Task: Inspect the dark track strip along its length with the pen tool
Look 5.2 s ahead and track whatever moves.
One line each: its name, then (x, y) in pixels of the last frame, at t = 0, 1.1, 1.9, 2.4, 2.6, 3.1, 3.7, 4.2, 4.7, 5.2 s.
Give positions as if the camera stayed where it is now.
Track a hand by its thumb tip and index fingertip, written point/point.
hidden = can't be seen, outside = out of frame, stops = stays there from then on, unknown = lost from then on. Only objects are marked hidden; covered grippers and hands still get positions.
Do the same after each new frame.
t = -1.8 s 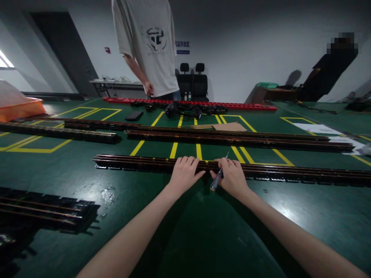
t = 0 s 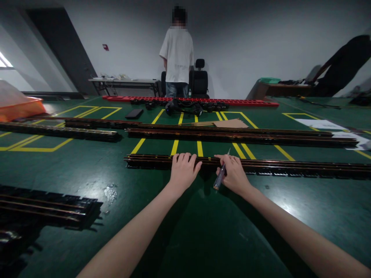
long dark track strip with copper rails: (249, 166) (254, 165) (237, 164) (223, 162) (219, 162) (212, 160) stops
translucent pen tool: (221, 175) (218, 172) (221, 173) (196, 179) (165, 165) (149, 162) (153, 159) (157, 156) (160, 154) (168, 156)
left hand: (200, 161)/(196, 157) (130, 150)/(133, 147) (130, 149)/(137, 152) (131, 149)/(138, 150) (129, 148)/(137, 149) (130, 149)/(137, 149) (133, 148)/(141, 152) stops
right hand: (220, 168)/(218, 166) (215, 164)/(214, 161) (215, 166)/(218, 164) (180, 168)/(174, 164) (151, 159)/(149, 167) (137, 162)/(137, 161) (141, 158)/(141, 160) (142, 155)/(142, 159) (144, 154)/(145, 158) (153, 155)/(154, 159)

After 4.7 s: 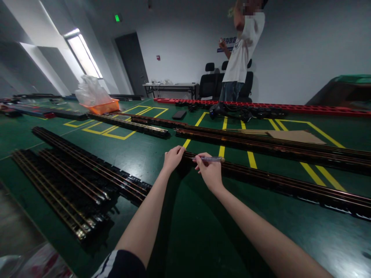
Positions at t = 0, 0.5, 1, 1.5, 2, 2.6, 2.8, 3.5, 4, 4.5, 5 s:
long dark track strip with copper rails: (267, 179) (269, 180) (269, 180) (271, 182) (269, 180) (274, 183) (277, 184) (284, 184) (281, 183) stops
translucent pen tool: (210, 159) (220, 163) (222, 163) (224, 163) (229, 163) (240, 168) (243, 168) (246, 168) (242, 169) (247, 168) (254, 168)
left hand: (183, 148)/(186, 152) (181, 148)/(186, 152) (182, 149)/(186, 152) (191, 151)/(195, 150) (192, 153)/(195, 155) (193, 153)/(196, 154) (195, 157)/(199, 153) (202, 163)/(206, 158) (197, 160)/(205, 156) (194, 159)/(205, 154) (204, 163)/(206, 156)
right hand: (196, 156)/(194, 160) (204, 159)/(203, 163) (206, 159)/(205, 164) (207, 159)/(207, 164) (212, 158)/(210, 164) (222, 163)/(220, 167) (222, 162)/(220, 166) (226, 163)/(224, 167) (223, 163)/(221, 166) (227, 161)/(225, 166) (232, 161)/(232, 165)

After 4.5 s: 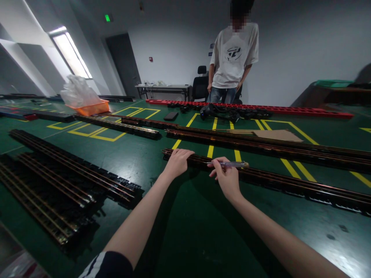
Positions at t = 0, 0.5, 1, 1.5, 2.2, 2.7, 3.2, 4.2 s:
left hand: (184, 159)/(194, 154) (193, 162)/(195, 155) (197, 162)/(194, 155) (193, 159)/(195, 154) (189, 159)/(197, 153) (189, 160)/(196, 154) (198, 163)/(196, 154) (194, 160)/(196, 154)

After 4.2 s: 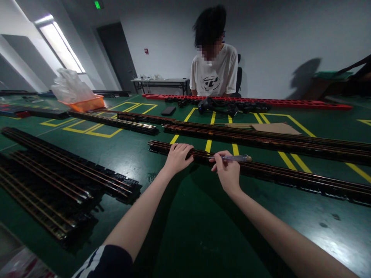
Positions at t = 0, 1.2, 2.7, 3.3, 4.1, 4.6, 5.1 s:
translucent pen tool: (232, 158) (230, 157) (234, 157) (235, 154) (234, 155) (241, 158) (245, 157)
left hand: (192, 155)/(194, 149) (183, 153)/(193, 148) (193, 156)/(193, 150) (190, 154)/(195, 149) (190, 154)/(195, 150) (190, 155)/(199, 148) (202, 159)/(198, 149)
right hand: (215, 153)/(214, 158) (213, 153)/(213, 158) (217, 153)/(215, 159) (218, 152)/(218, 158) (217, 153)/(219, 158) (223, 155)/(223, 159) (225, 154)/(226, 158)

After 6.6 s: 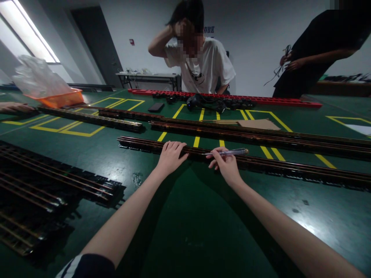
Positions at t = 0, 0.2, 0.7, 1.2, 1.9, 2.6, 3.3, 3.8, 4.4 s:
left hand: (187, 153)/(186, 145) (187, 153)/(186, 145) (184, 151)/(186, 144) (181, 151)/(186, 144) (177, 152)/(186, 144) (176, 152)/(186, 145) (187, 155)/(185, 145) (188, 154)/(184, 145) (185, 152)/(184, 144)

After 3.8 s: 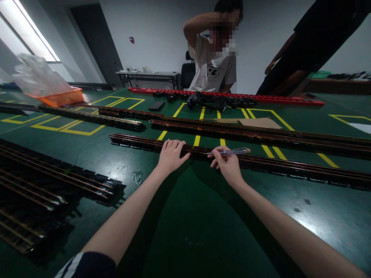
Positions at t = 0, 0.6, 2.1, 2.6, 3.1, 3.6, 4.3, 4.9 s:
left hand: (188, 153)/(184, 144) (185, 151)/(184, 143) (178, 151)/(185, 143) (178, 151)/(186, 143) (189, 154)/(185, 144) (190, 154)/(184, 144) (190, 152)/(185, 144) (185, 150)/(185, 143)

